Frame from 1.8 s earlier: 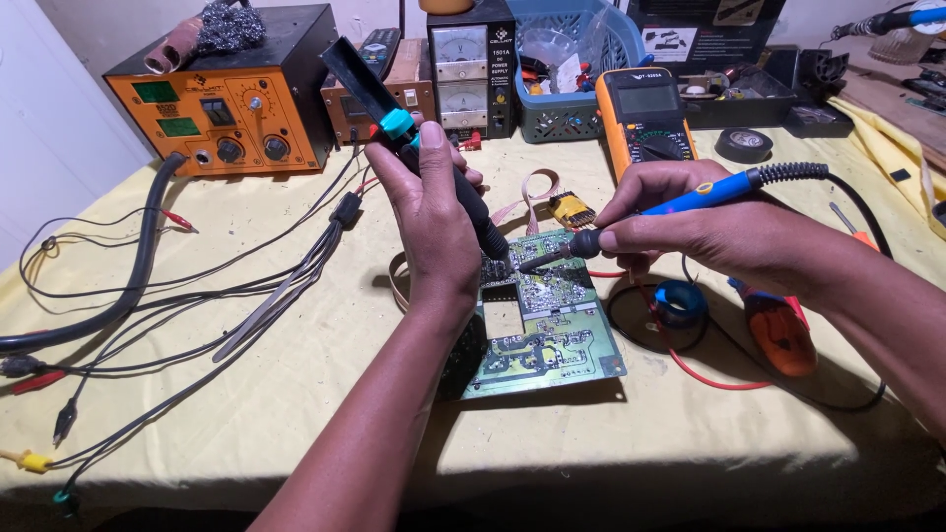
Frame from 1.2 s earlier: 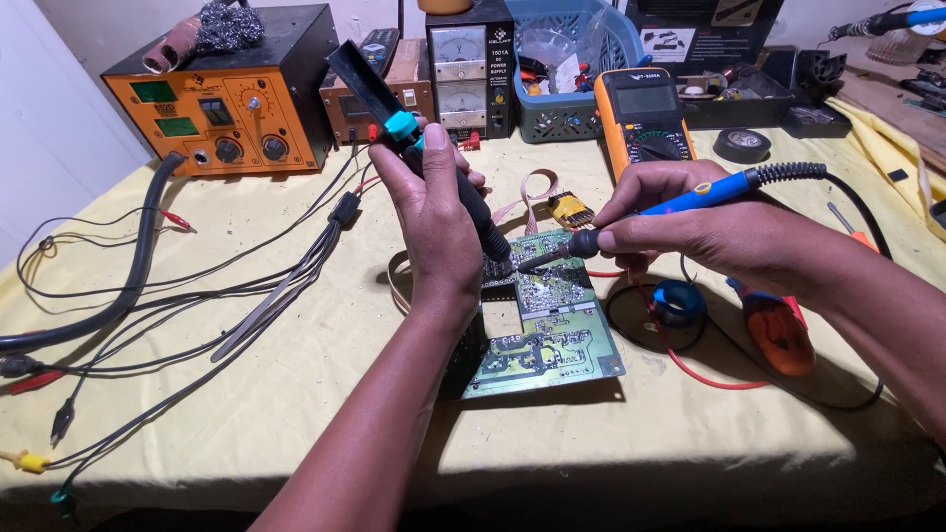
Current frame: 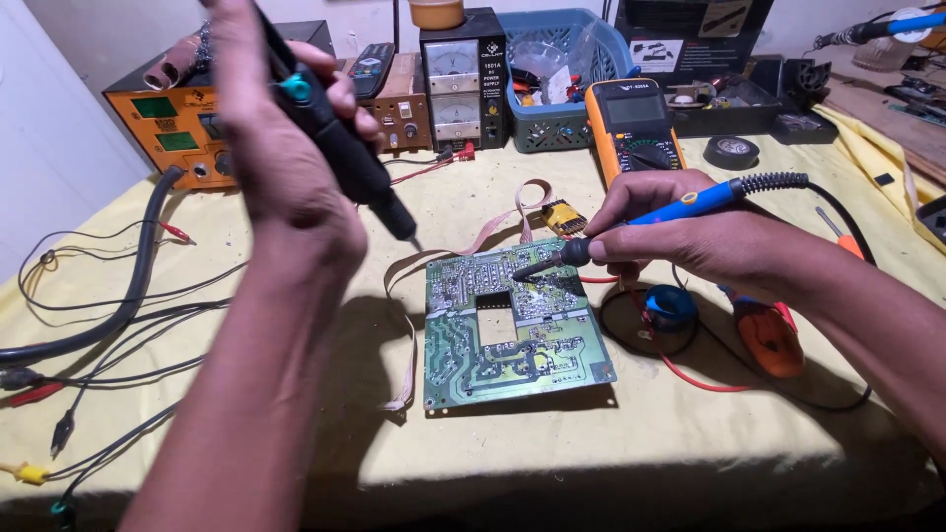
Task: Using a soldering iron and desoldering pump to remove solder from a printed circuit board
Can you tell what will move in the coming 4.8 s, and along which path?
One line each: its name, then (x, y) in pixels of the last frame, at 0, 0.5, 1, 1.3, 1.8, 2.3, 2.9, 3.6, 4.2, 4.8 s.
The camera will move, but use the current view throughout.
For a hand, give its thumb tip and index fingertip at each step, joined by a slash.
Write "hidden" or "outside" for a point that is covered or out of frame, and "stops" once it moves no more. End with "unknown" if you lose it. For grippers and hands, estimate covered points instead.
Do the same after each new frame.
black and teal desoldering pump: (325, 129) (194, 146) (218, 165) (219, 200) (295, 262) (335, 277) (339, 305) stops
metal tweezers: (247, 332) (247, 332) (247, 332) (247, 332) (247, 332) (247, 332) (276, 299) (311, 219) (459, 290) (488, 292)
left hand: (222, 6)/(324, 65) (134, 46)/(187, 67) (184, 75)/(194, 93) (106, 57)/(221, 145) (329, 183)/(337, 214) (389, 250)/(365, 258) (281, 303)/(270, 316) (313, 219)/(311, 200) (468, 276)/(473, 284) (476, 284)/(479, 294)

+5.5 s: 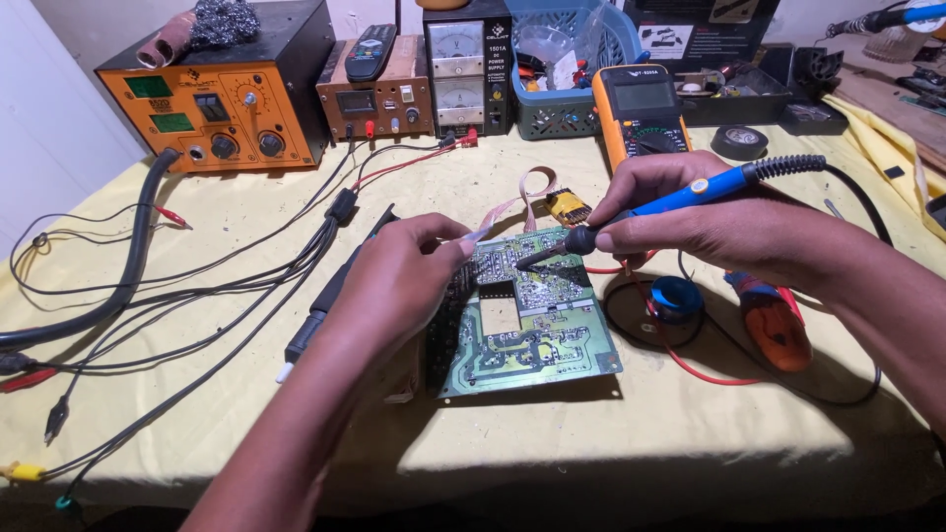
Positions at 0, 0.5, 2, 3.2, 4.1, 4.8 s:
metal tweezers: (463, 245) (403, 200) (402, 217) (439, 236) stops
left hand: (468, 239)/(471, 242) (415, 210)/(386, 188) (438, 223)/(411, 217) (480, 254)/(477, 242) (480, 252)/(484, 244) (482, 256)/(482, 254)

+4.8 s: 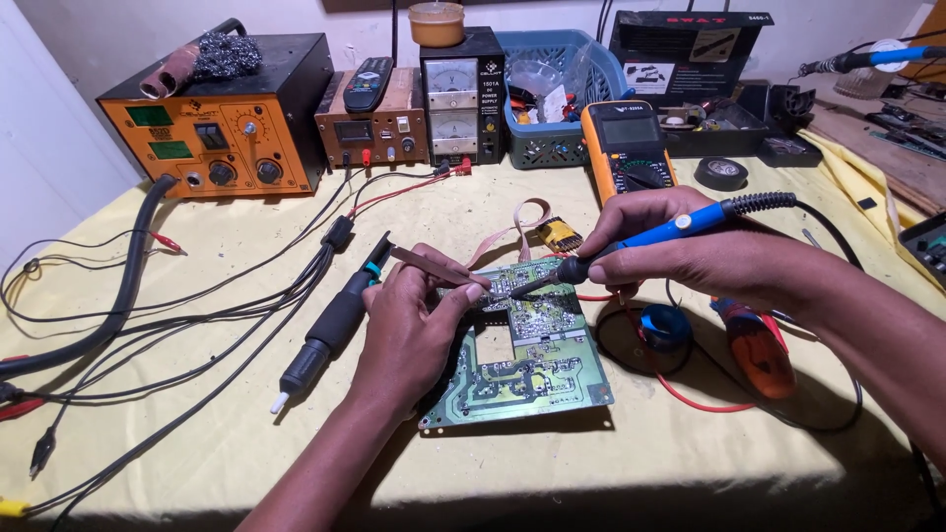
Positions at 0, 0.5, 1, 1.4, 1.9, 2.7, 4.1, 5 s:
blue soldering iron: (658, 233) (658, 232) (660, 232) (674, 217) (684, 242) (688, 226) (648, 256) (644, 244)
metal tweezers: (439, 269) (441, 269) (434, 268) (412, 260) (366, 242) (218, 304) (291, 317) (288, 329)
left hand: (476, 286)/(476, 283) (476, 286)/(480, 283) (475, 280)/(477, 274) (450, 269)/(440, 260) (386, 236)/(391, 231) (226, 291)/(228, 284) (288, 325)/(295, 318) (500, 370)/(419, 310)
right hand: (593, 278)/(586, 266) (594, 277)/(587, 267) (594, 276)/(585, 266) (602, 248)/(607, 239) (611, 262)/(615, 246) (628, 230)/(632, 230) (578, 276)/(584, 274) (572, 274)/(578, 270)

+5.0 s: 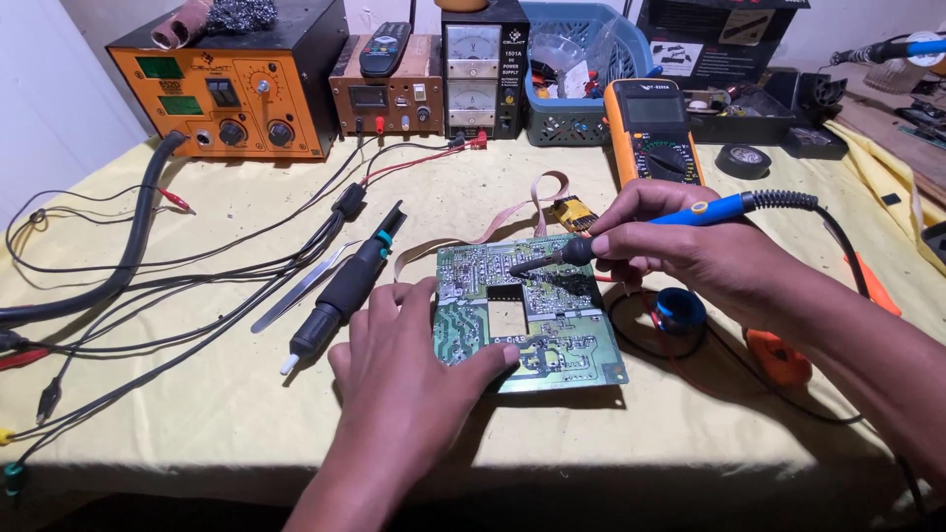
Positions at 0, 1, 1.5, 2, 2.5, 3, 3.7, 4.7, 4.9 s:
blue soldering iron: (670, 222) (662, 204) (657, 193) (662, 202) stops
metal tweezers: (300, 291) (300, 291) (300, 291) (300, 291) (300, 291) (300, 291) (267, 237) (476, 285) (480, 286)
left hand: (513, 344)/(432, 280) (515, 351)/(448, 301) (515, 351)/(449, 300) (516, 350)/(439, 298) (516, 348)/(435, 298) (403, 269)/(390, 252) (269, 252)/(268, 251) (454, 285)/(457, 299) (465, 281)/(462, 297)

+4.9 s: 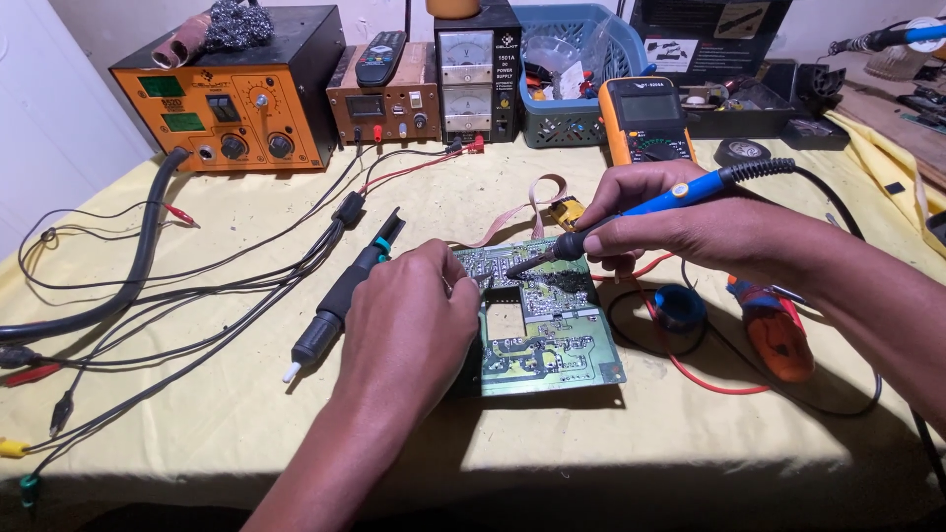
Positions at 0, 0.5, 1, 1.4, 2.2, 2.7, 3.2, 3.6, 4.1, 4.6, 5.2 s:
black and teal desoldering pump: (343, 290) (343, 290) (343, 290) (343, 290) (343, 290) (343, 290) (343, 290) (343, 290) (317, 198) (349, 160) (370, 169)
metal tweezers: (476, 288) (495, 291) (498, 288) (508, 284) (255, 284) (257, 294) (248, 279) (244, 286) (239, 297) (231, 313) (231, 313)
left hand: (462, 283)/(460, 299) (474, 289)/(472, 297) (478, 289)/(473, 296) (479, 286)/(475, 299) (271, 274)/(267, 290) (260, 286)/(258, 311) (234, 276)/(239, 300) (292, 273)/(276, 262) (322, 200)/(334, 183) (333, 109)/(341, 122) (348, 126)/(371, 138)

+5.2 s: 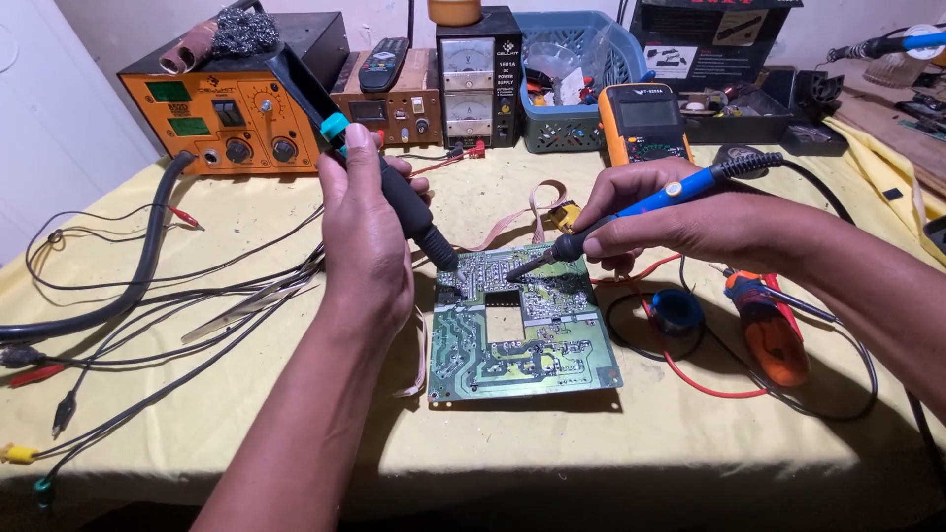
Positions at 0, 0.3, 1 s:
black and teal desoldering pump: (372, 173) (391, 174) (401, 178)
left hand: (351, 132)/(374, 143) (372, 135)/(386, 154) (387, 154)/(403, 173)

